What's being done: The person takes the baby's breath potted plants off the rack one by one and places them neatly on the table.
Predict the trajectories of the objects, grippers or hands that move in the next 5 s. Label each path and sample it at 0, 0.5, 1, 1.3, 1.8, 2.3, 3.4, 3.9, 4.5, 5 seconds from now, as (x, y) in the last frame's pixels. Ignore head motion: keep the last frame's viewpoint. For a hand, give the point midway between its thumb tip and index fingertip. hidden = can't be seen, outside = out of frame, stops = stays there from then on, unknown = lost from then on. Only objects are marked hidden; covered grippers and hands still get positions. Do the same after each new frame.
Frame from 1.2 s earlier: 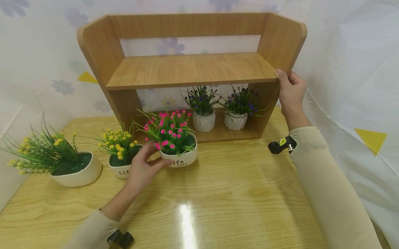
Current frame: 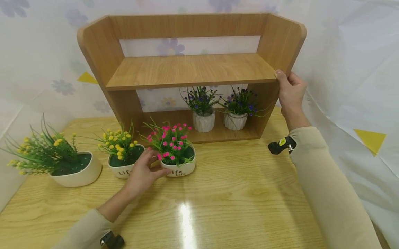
left hand: (169, 165) (168, 165) (166, 164) (165, 164) (155, 170) (144, 165) (101, 93) (99, 68) (109, 68) (112, 71)

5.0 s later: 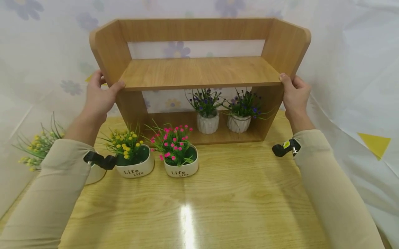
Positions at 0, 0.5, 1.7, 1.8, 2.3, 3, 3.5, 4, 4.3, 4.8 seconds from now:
right hand: (282, 74) (282, 75) (287, 73) (290, 72) (298, 71) (262, 104) (243, 118) (230, 125) (223, 127) (218, 125)

